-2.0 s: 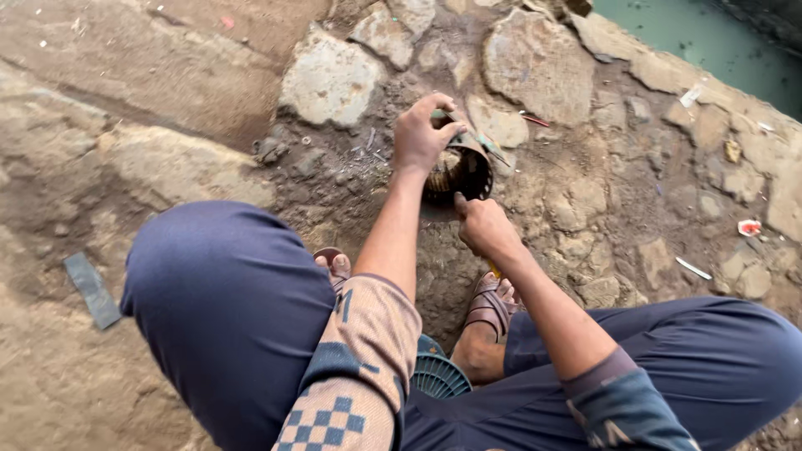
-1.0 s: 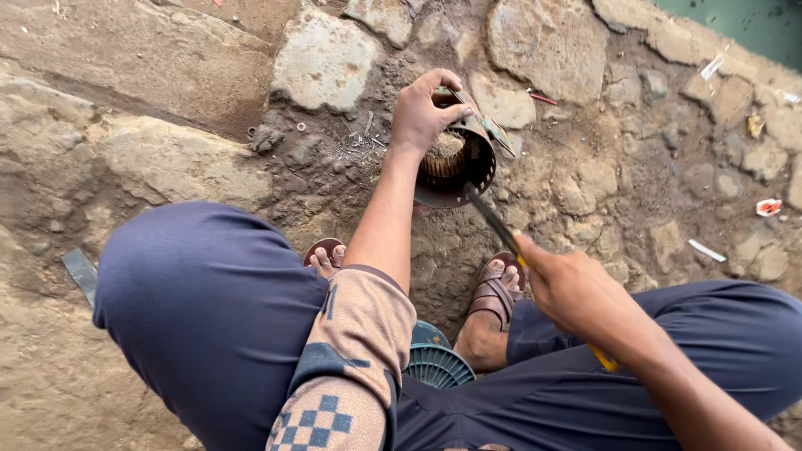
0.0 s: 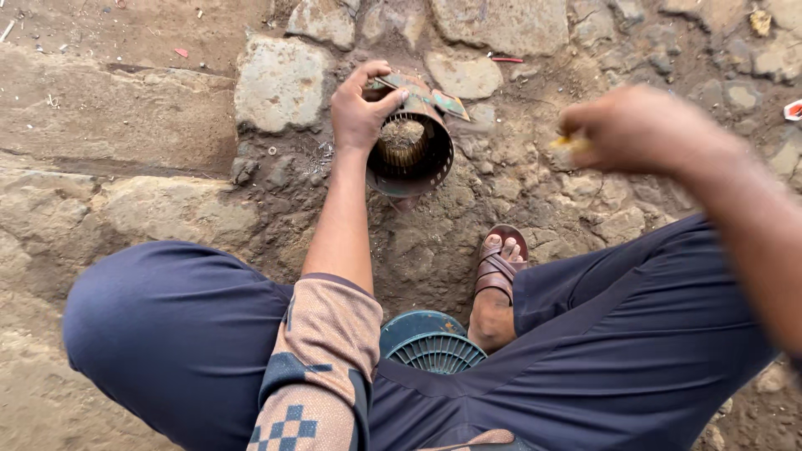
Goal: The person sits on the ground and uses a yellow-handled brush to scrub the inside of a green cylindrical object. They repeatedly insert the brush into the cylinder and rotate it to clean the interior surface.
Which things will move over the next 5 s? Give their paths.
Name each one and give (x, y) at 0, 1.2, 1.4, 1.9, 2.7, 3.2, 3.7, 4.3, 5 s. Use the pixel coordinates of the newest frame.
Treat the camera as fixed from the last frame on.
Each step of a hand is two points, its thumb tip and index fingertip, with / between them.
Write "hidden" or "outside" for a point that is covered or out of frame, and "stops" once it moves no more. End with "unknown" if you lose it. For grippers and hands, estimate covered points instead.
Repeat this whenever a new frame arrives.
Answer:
yellow-handled blade tool: (570, 142) (478, 190) (463, 194) (472, 225) (478, 218) (470, 220) (461, 208) (468, 187) (479, 157)
left hand: (403, 93)/(388, 73) (410, 91)/(395, 75) (412, 93)/(395, 76) (410, 93)/(395, 75) (408, 95)/(395, 77) (406, 94)/(395, 77) (403, 91)/(394, 84) (422, 96)/(407, 91) (423, 94)/(416, 83)
right hand: (571, 162)/(569, 136) (483, 191)/(486, 178) (468, 191)/(474, 196) (443, 186)/(453, 199) (454, 191)/(455, 189) (449, 186)/(454, 191) (450, 183)/(457, 192) (433, 184)/(439, 190) (435, 145)/(462, 119)

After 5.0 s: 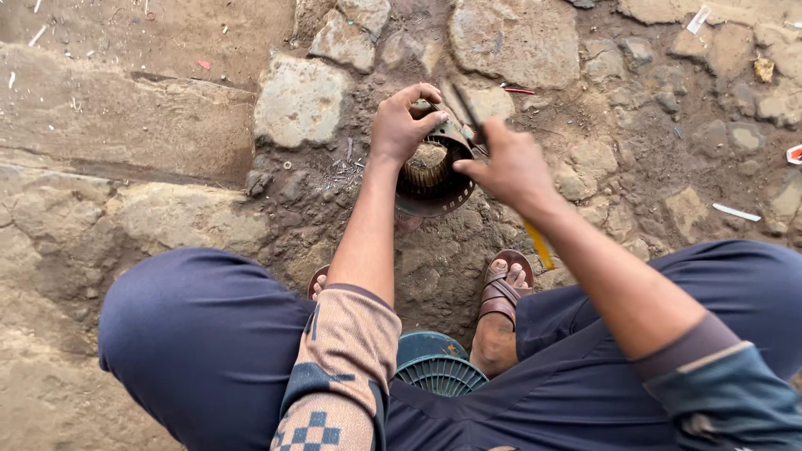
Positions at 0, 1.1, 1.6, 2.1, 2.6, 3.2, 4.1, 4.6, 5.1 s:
green cylindrical motor housing: (434, 165) (416, 172) (407, 169) (409, 157) stops
yellow-handled blade tool: (499, 175) (465, 203) (534, 228) (487, 237) (471, 241) (478, 245) (477, 248) (473, 239) (464, 247)
left hand: (445, 113)/(439, 102) (394, 111)/(395, 116) (411, 112)/(379, 99) (452, 128)/(411, 105) (454, 128)/(417, 101) stops
right hand: (456, 163)/(483, 138) (415, 124)/(413, 115) (486, 196)/(499, 199) (453, 211)/(446, 191) (442, 215)/(433, 190) (447, 219)/(444, 203) (443, 218)/(446, 214) (443, 211)/(440, 201) (432, 210)/(435, 195)

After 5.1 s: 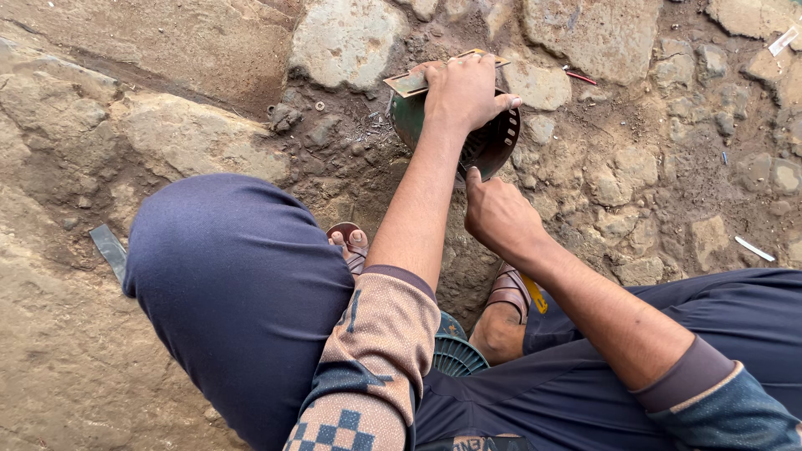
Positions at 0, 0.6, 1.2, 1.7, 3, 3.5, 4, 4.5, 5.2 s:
green cylindrical motor housing: (459, 125) (459, 126) (460, 127) (463, 122) (473, 132) (472, 137) (470, 136) (470, 130) (459, 141)
yellow-handled blade tool: (499, 233) (507, 223) (500, 227) (498, 225) (483, 212) (521, 407) (588, 400) (653, 393) (505, 236)
left hand: (521, 104)/(487, 68) (520, 108)/(486, 71) (519, 109)/(487, 73) (522, 111)/(489, 73) (526, 119)/(502, 71) (525, 117)/(501, 75) (525, 120)/(503, 74) (516, 111)/(497, 65) (505, 121)/(485, 79)
right hand: (478, 188)/(480, 173) (479, 186)/(476, 186) (467, 175)/(480, 196) (478, 189)/(481, 195) (480, 195)/(485, 200) (526, 440)/(506, 438) unknown

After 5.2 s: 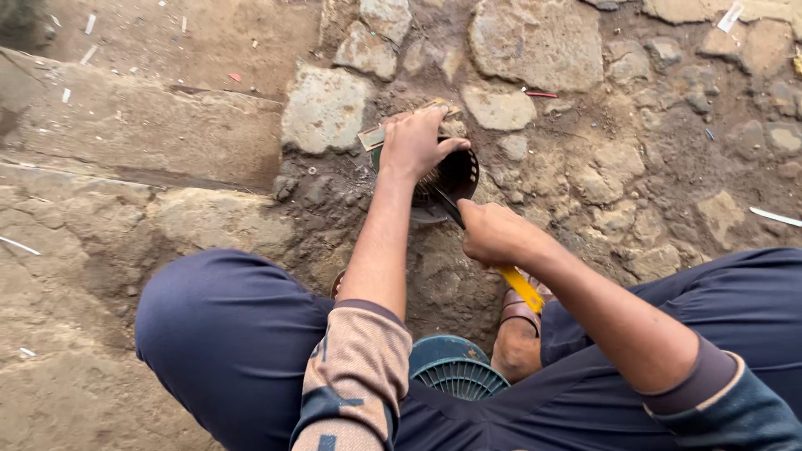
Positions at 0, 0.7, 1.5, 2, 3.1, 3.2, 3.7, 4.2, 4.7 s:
green cylindrical motor housing: (431, 170) (415, 170) (412, 170) (411, 171) (412, 178) (413, 168) (411, 175) stops
yellow-handled blade tool: (489, 249) (484, 252) (454, 249) (448, 244) (436, 239) (440, 237) (443, 245) (443, 237) hidden
left hand: (467, 144)/(441, 111) (419, 119)/(396, 109) (403, 122)/(398, 98) (397, 126)/(400, 111) (397, 116)/(405, 114) (400, 121)/(403, 109) (395, 125)/(409, 117) (394, 127)/(412, 125) (403, 128)/(412, 124)
right hand: (476, 234)/(473, 214) (475, 243)/(478, 224) (445, 237)/(445, 231) (438, 225)/(437, 225) (420, 215)/(424, 224) (423, 213)/(427, 223) (413, 223)/(420, 218) (416, 230)/(420, 211) (401, 220)/(413, 218)

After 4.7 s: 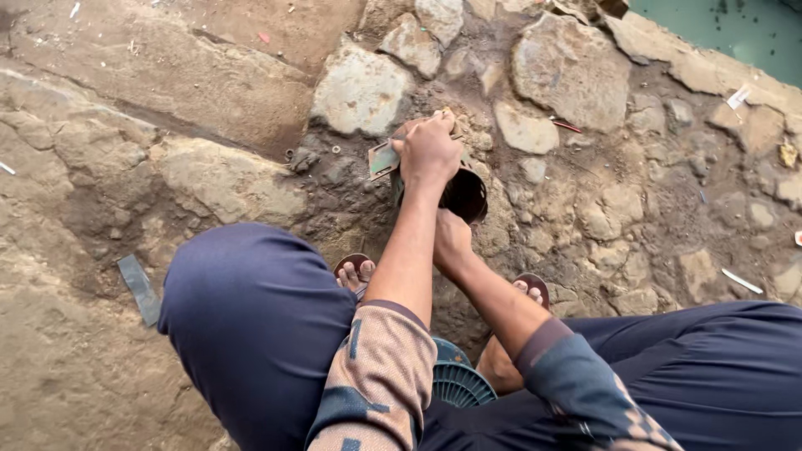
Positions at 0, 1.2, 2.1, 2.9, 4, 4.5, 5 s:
right hand: (420, 225)/(430, 225) (434, 232)/(441, 215) (431, 241)/(446, 218) (452, 230)/(452, 238) (455, 232)/(457, 231) (428, 234)/(442, 229) (430, 232)/(441, 228)

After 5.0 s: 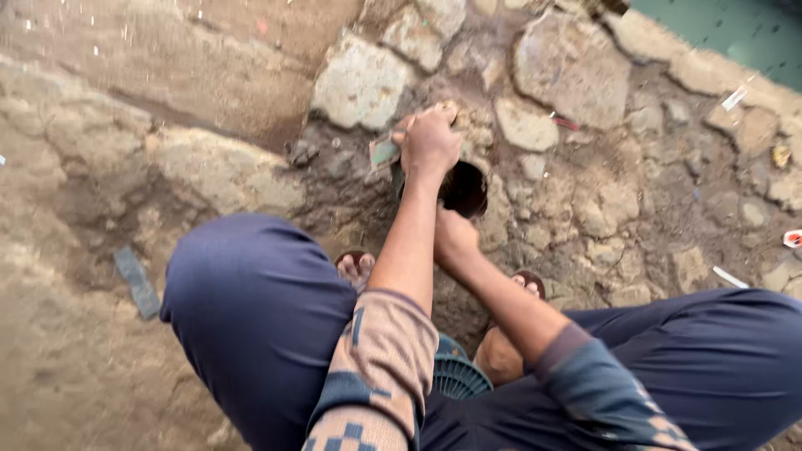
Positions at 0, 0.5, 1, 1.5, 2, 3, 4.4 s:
yellow-handled blade tool: (465, 251) (466, 252) (455, 249) (471, 268) (480, 267) (459, 262) (448, 259)
right hand: (425, 229)/(435, 225) (448, 228)/(447, 235) (437, 219)/(435, 222) (455, 244)/(456, 249) (464, 243)/(463, 250) (451, 232)/(449, 242) (431, 228)/(436, 227)

